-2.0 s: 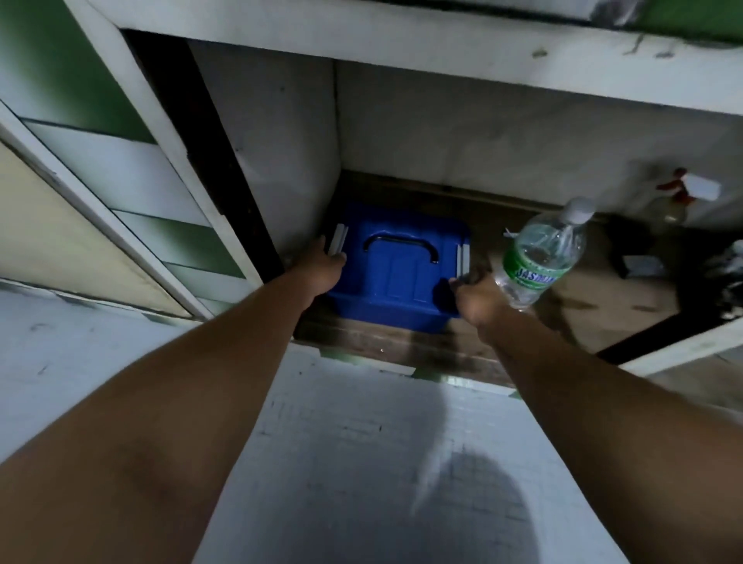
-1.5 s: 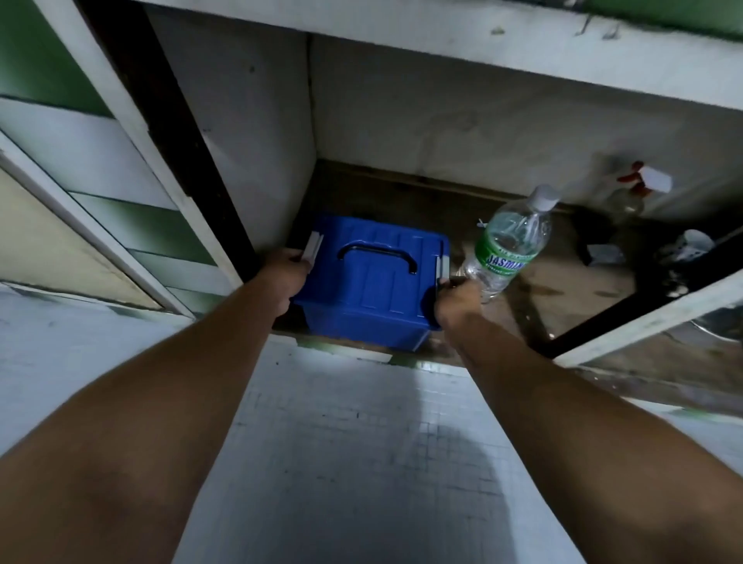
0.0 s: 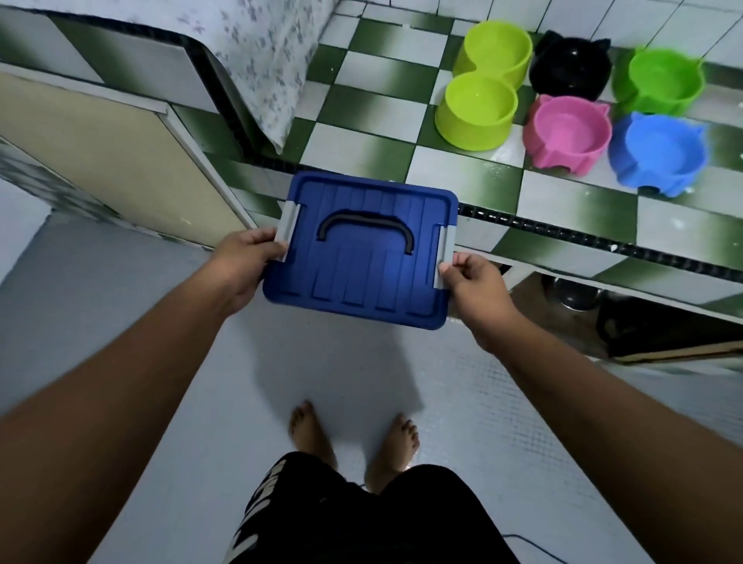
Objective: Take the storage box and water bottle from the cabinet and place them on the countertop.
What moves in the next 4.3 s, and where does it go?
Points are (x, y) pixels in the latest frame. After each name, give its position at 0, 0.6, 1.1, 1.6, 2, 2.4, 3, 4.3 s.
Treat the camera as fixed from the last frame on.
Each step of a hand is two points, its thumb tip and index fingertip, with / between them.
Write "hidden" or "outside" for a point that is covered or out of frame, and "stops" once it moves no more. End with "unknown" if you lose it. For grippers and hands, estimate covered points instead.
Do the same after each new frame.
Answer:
blue plastic storage box: (361, 256) (374, 186) (356, 130) (365, 120) (369, 119) (379, 115) (373, 103) (358, 93)
blue box lid with black handle: (362, 248) (372, 149) (349, 75) (359, 58) (360, 55) (363, 54) (363, 51) hidden
left hand: (286, 246)/(294, 235) (293, 177)/(298, 169) (335, 125)/(331, 128) (357, 96)/(363, 98) (357, 92)/(362, 96) (356, 95)/(361, 99) (379, 104)/(382, 116) (416, 278)/(419, 278)
right hand: (443, 262)/(438, 265) (459, 115)/(453, 129) outside/(398, 5) outside outside outside (409, 3)/outside (454, 290)/(461, 285)

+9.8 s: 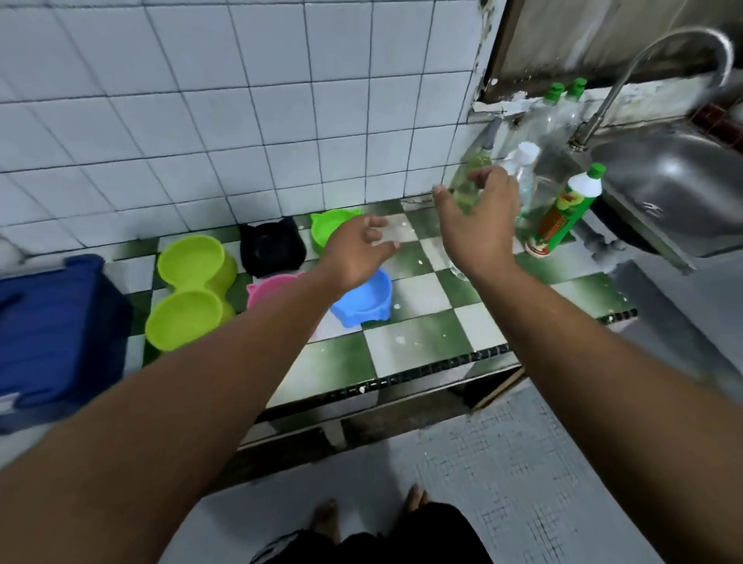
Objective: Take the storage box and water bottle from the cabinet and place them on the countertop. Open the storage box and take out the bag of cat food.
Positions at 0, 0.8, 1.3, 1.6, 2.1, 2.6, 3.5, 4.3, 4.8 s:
left hand: (399, 247)/(388, 229) (187, 302)/(178, 290) outside outside outside outside outside outside outside
right hand: (439, 185)/(467, 179) (228, 285)/(241, 276) (8, 328)/(29, 317) outside (5, 269)/(10, 265) (39, 264)/(46, 264) (44, 260)/(36, 257) (64, 265)/(63, 263) (67, 267)/(62, 261)

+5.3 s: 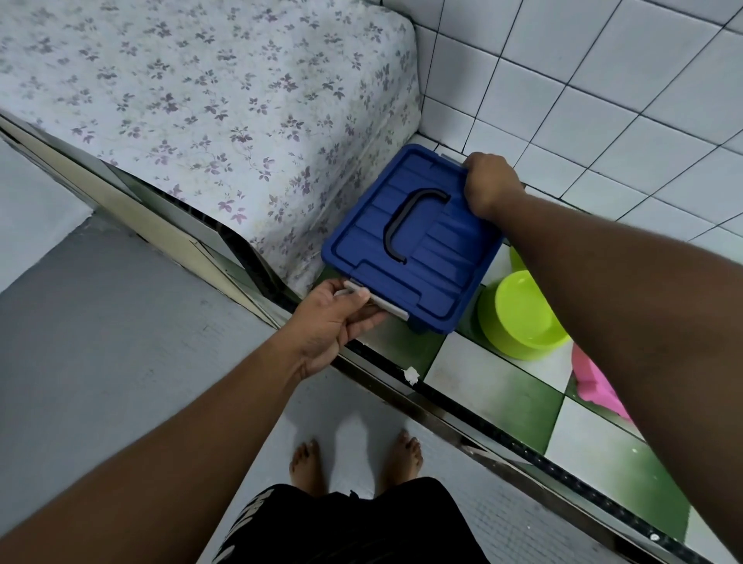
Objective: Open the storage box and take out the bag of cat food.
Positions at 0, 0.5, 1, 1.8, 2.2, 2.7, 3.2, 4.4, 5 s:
blue box lid with black handle: (414, 236) (415, 234) (421, 231) (433, 211) (438, 193) (421, 158) (298, 107) (257, 101) (257, 101)
left hand: (366, 294)/(367, 281) (349, 248)/(339, 261) (347, 233)/(330, 229) (352, 212)/(342, 210) (344, 193)/(343, 193) (307, 154)/(308, 159) (180, 99)/(169, 111) (330, 161)/(332, 134) (585, 311)/(579, 301)
right hand: (478, 186)/(471, 171) (477, 183)/(493, 171) (497, 217)/(514, 228) (529, 210)/(529, 215) (534, 187)/(527, 208) (514, 148)/(507, 169) (351, 102)/(360, 118) (389, 173)/(406, 163) (678, 345)/(677, 333)

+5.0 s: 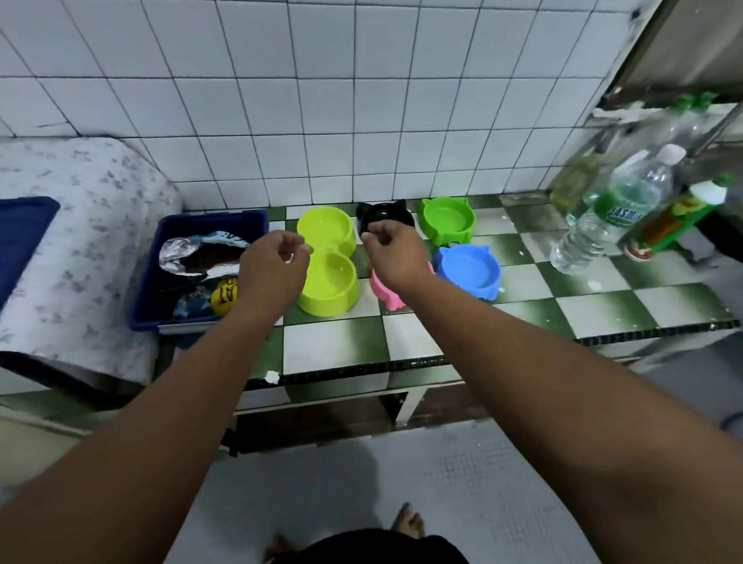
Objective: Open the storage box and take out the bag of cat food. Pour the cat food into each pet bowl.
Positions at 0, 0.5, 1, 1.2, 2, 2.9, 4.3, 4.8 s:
open blue foil cat food bag: (203, 256) (203, 256) (203, 256) (203, 256) (216, 261) (215, 263) (362, 177) (441, 187)
left hand: (302, 246)/(302, 243) (365, 260)/(363, 258) (342, 259)/(341, 257) (324, 253)/(322, 250) (176, 259)/(169, 247) (162, 255)/(157, 256) (344, 211)/(331, 173) (455, 200)/(443, 190)
right hand: (363, 236)/(367, 231) (437, 247)/(436, 245) (408, 247)/(409, 245) (377, 241)/(377, 239) (232, 261)/(236, 237) (245, 239)/(240, 241) (403, 127)/(403, 137) (471, 130)/(472, 139)

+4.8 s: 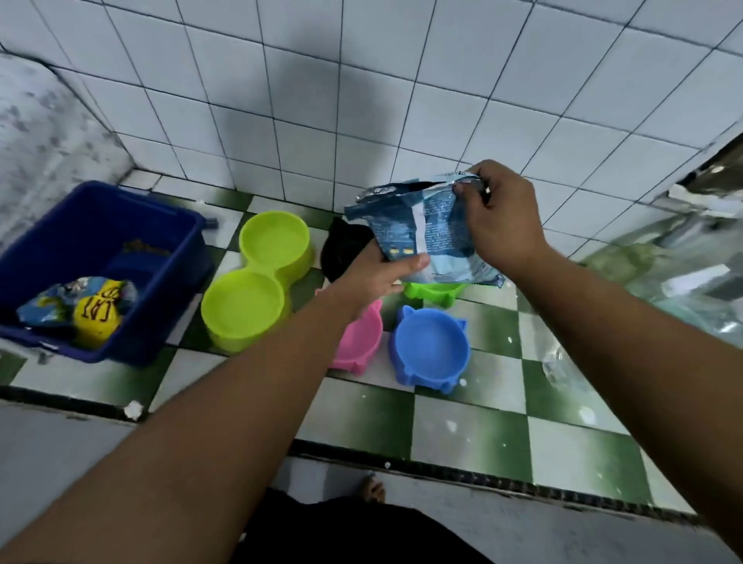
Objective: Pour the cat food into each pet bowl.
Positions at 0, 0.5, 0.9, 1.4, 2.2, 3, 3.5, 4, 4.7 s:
left hand: (426, 263)/(418, 244) (447, 245)/(442, 248) (439, 245)/(431, 250) (432, 243)/(433, 255) (434, 235)/(434, 250) (432, 228)/(435, 243) (421, 226)/(436, 244) (416, 228)/(430, 247) (420, 221)/(422, 241)
right hand: (465, 182)/(463, 195) (457, 180)/(460, 192) (434, 182)/(436, 192) (431, 175)/(434, 189) (419, 167)/(419, 182) (411, 165)/(413, 180) (405, 167)/(414, 184) (407, 172)/(418, 190) (435, 164)/(443, 185)

